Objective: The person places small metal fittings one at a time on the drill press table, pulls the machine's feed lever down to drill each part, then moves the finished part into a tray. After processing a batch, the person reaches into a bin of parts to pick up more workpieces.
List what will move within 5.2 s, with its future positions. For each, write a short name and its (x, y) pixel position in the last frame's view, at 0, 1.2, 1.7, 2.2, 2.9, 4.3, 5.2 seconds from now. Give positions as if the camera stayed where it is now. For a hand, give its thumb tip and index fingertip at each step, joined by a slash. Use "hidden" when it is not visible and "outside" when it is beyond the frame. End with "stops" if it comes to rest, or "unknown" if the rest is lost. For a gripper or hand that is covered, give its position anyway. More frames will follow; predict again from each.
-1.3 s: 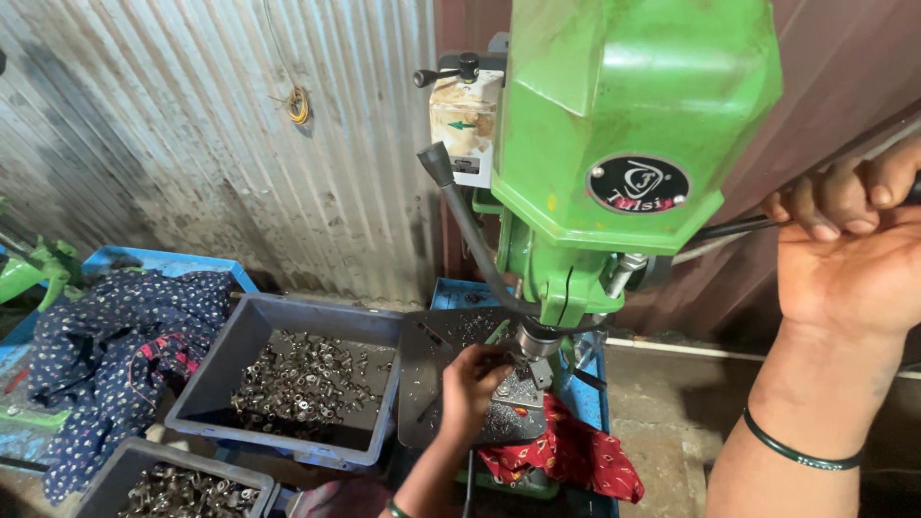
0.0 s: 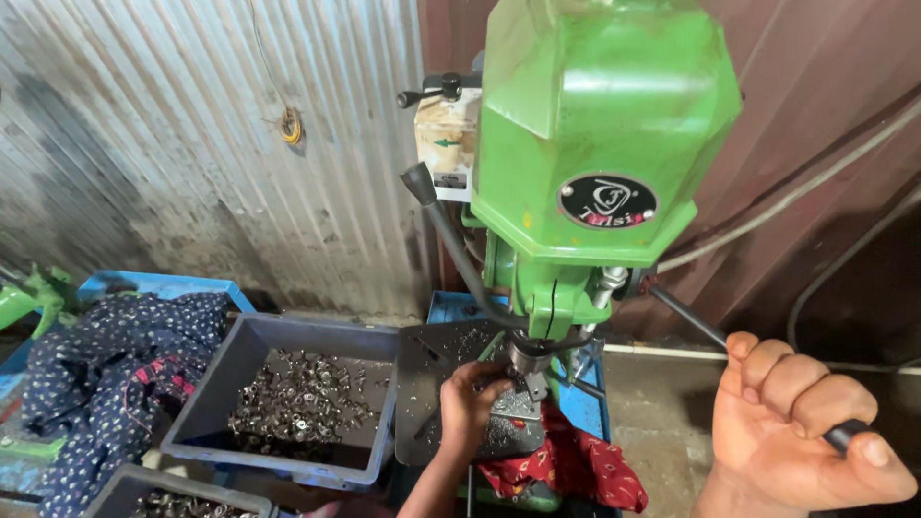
black drill press feed lever: (751, 357) (791, 194) (789, 299) (762, 354) (774, 221) (781, 223) (758, 363)
left hand: (511, 383)/(502, 364) (502, 391)/(493, 380) (509, 377)/(500, 362) (486, 371)/(475, 352) (409, 365)/(390, 337) (507, 387)/(493, 369) (506, 378)/(495, 367)
right hand: (874, 444)/(808, 431) outside/(860, 201) outside/(854, 356) (904, 448)/(819, 430) (862, 168)/(856, 228) outside/(863, 233) (887, 445)/(807, 429)

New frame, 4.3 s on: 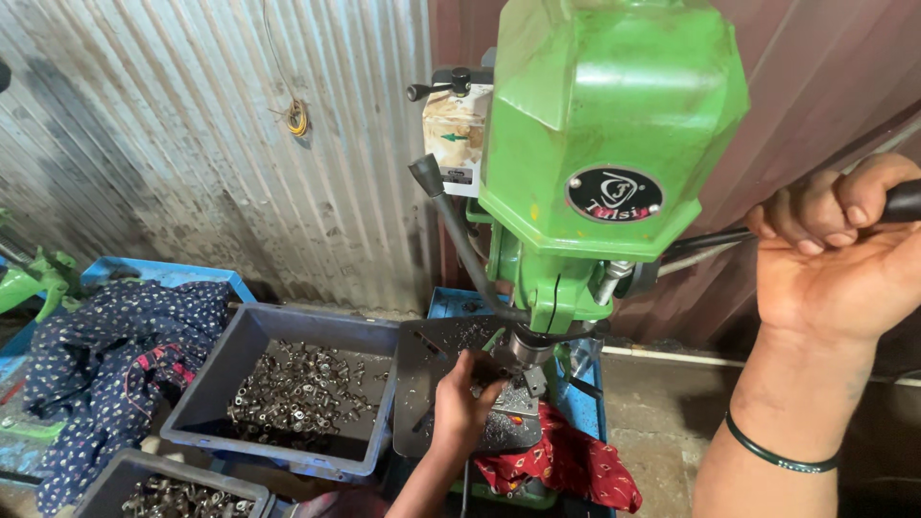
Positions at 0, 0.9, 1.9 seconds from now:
black drill press feed lever: (784, 227) (756, 365) (782, 234)
right hand: outside/(865, 239) (881, 449)/(803, 432) (909, 208)/(862, 254)

